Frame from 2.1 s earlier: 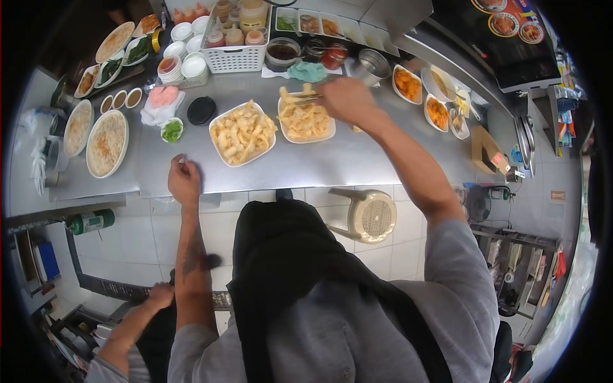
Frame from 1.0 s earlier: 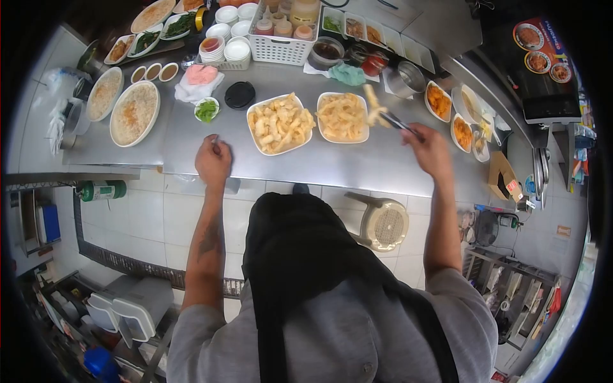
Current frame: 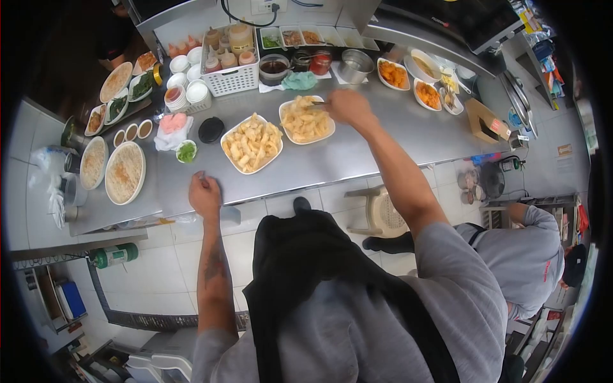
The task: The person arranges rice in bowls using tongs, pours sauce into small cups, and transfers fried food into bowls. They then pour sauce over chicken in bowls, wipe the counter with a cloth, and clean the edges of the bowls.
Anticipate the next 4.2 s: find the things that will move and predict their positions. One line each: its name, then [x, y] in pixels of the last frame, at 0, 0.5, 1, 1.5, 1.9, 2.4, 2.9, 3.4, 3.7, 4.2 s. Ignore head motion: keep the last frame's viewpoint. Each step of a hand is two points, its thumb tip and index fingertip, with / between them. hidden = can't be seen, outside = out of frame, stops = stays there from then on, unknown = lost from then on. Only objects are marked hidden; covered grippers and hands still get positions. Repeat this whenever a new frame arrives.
metal tongs: [319, 105] [334, 122] [317, 111] [343, 93] [326, 112] [306, 153] [276, 129] [278, 132] [293, 148] [333, 286]
left hand: [208, 176]/[202, 172] [210, 177]/[204, 173] [209, 180]/[203, 176] [211, 176]/[205, 172] [210, 177]/[205, 172] [210, 177]/[205, 173] [208, 177]/[202, 173] [203, 210]/[199, 203] [209, 272]/[204, 267] [276, 293]/[274, 285]
right hand: [327, 110]/[337, 107] [341, 124]/[350, 117] [323, 122]/[330, 121] [341, 101]/[350, 97] [332, 115]/[341, 109] [315, 158]/[319, 151] [288, 138]/[295, 133] [277, 148]/[285, 145] [293, 168]/[302, 165] [331, 297]/[332, 291]

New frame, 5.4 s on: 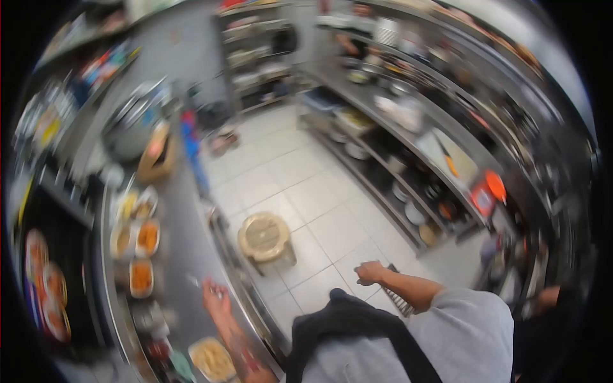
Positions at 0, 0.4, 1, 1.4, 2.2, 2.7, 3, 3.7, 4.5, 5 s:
metal tongs: [360, 275] [347, 242] [398, 213] [379, 175] [356, 140] [305, 134] hidden hidden [265, 198] [175, 250]
square white bowl: hidden [339, 19] [339, 19] [339, 19] [338, 15] [336, 14] [315, 44] [245, 175] [179, 286] [179, 286]
left hand: [207, 281]/[209, 278] [356, 270]/[347, 250] [276, 230]/[271, 235] [283, 181]/[279, 186] [332, 20]/[333, 19] [334, 17]/[336, 15] unknown
right hand: [356, 282]/[357, 274] [338, 247]/[334, 252] [394, 219]/[398, 224] [375, 179]/[377, 183] [350, 142]/[352, 144] [300, 133]/[299, 135] unknown

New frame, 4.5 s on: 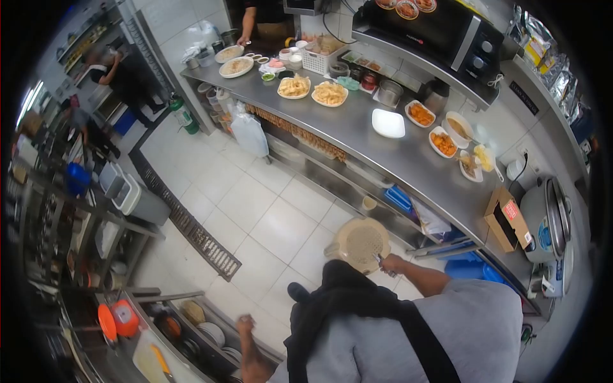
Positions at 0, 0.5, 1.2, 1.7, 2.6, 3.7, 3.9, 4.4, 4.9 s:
metal tongs: [380, 260] [410, 136] [349, 90] [338, 78] [298, 72] [332, 75] [322, 76] [299, 66] [358, 83]
square white bowl: [388, 123] [388, 123] [359, 89] [362, 94] stops
piece of fried food: hidden hidden hidden hidden hidden hidden hidden [296, 60] [354, 80]
left hand: [249, 313]/[251, 315] [235, 216]/[235, 220] [259, 82]/[256, 85] [263, 82]/[260, 78] stops
right hand: [377, 265]/[382, 268] [399, 133]/[403, 146] [348, 89]/[355, 94] [338, 79]/[344, 82] [298, 74]/[304, 75] [331, 76]/[338, 78] [321, 77]/[327, 79] [300, 67]/[305, 68] [357, 85]/[362, 88]

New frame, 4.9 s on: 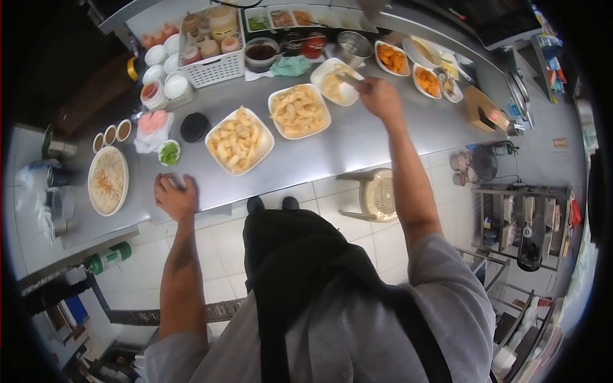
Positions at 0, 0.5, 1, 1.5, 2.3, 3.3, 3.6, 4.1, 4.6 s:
metal tongs: [351, 80] [274, 141] [256, 135] [341, 102] [330, 98] [350, 105] [317, 100] [255, 105] [245, 120]
left hand: [185, 177]/[170, 175] [185, 177]/[169, 176] [184, 178]/[169, 176] [185, 177]/[169, 175] [187, 176]/[170, 175] [187, 176]/[171, 175] [185, 177]/[168, 175] [186, 176]/[169, 175] [203, 171]/[201, 164]
right hand: [356, 88]/[361, 87] [287, 144]/[290, 132] [263, 140]/[269, 131] [350, 112]/[351, 102] [338, 105]/[342, 98] [355, 120]/[358, 113] [328, 107]/[331, 100] [263, 110]/[269, 105] [256, 122]/[263, 118]

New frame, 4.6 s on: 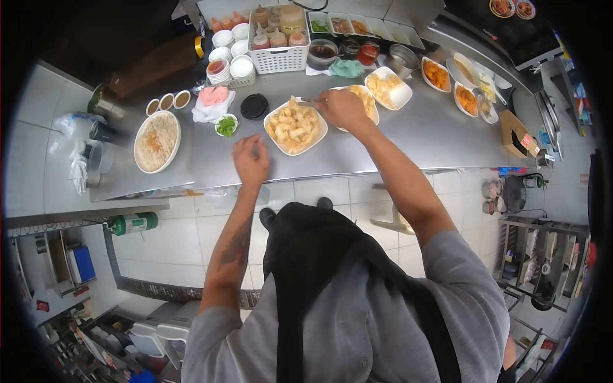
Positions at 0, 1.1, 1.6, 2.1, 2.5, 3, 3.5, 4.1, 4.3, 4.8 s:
metal tongs: [307, 103] [412, 70] [392, 73] [314, 119] [310, 115] [316, 119] [319, 127] [314, 115] [361, 90] [402, 58]
left hand: [261, 142]/[260, 136] [240, 236]/[243, 238] [255, 240]/[256, 241] [259, 227]/[261, 229] [267, 241]/[269, 243] [261, 239]/[263, 241] [258, 231]/[259, 232] [262, 237]/[263, 240] [257, 237]/[258, 237] [260, 202]/[264, 205]
right hand: [317, 107]/[323, 105] [416, 68]/[420, 66] [395, 85]/[393, 78] [326, 124]/[331, 119] [321, 123]/[328, 117] [328, 126]/[333, 120] [328, 135]/[335, 133] [324, 121]/[328, 117] [366, 95]/[370, 92] [408, 81]/[415, 88]

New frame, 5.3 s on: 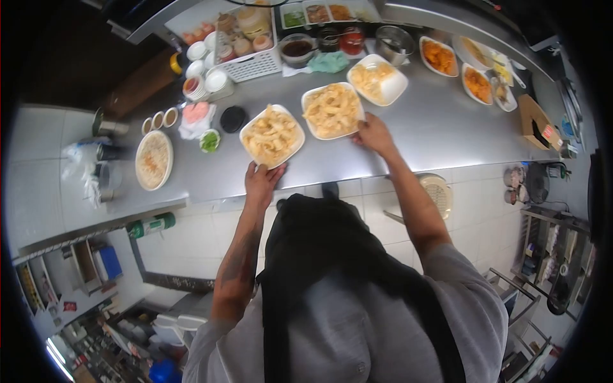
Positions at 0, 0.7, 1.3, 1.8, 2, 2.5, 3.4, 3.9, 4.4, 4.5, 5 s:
square white bowl heaped with fried food: [272, 137] [169, 181] [125, 175] [124, 164] stops
square white bowl heaped with fried food: [332, 111] [251, 155] [126, 119] [122, 124] stops
small white sauce cup: hidden hidden [190, 70] [190, 70] [190, 70] [191, 71] [194, 69] [166, 61] [295, 114] [297, 104] [301, 89]
small white sauce cup: hidden hidden hidden hidden hidden hidden [193, 69] [165, 62] [270, 133] [275, 126] [275, 123]
left hand: [267, 163]/[266, 158] [163, 210]/[168, 202] [123, 191]/[127, 187] [114, 160]/[114, 157] [145, 93]/[147, 89] [182, 82]/[188, 73] [187, 78]/[202, 58] [168, 73]/[170, 53] [269, 151]/[273, 118] [277, 141]/[276, 109] [223, 18]/[220, 7]
right hand: [360, 123]/[357, 125] [290, 144]/[287, 147] [137, 114]/[138, 116] [125, 138]/[134, 137] [181, 174]/[191, 179] [206, 208]/[215, 202] [185, 186]/[192, 179] [180, 146]/[192, 139] [296, 113]/[305, 109] [297, 104]/[307, 97] [340, 149]/[344, 152]

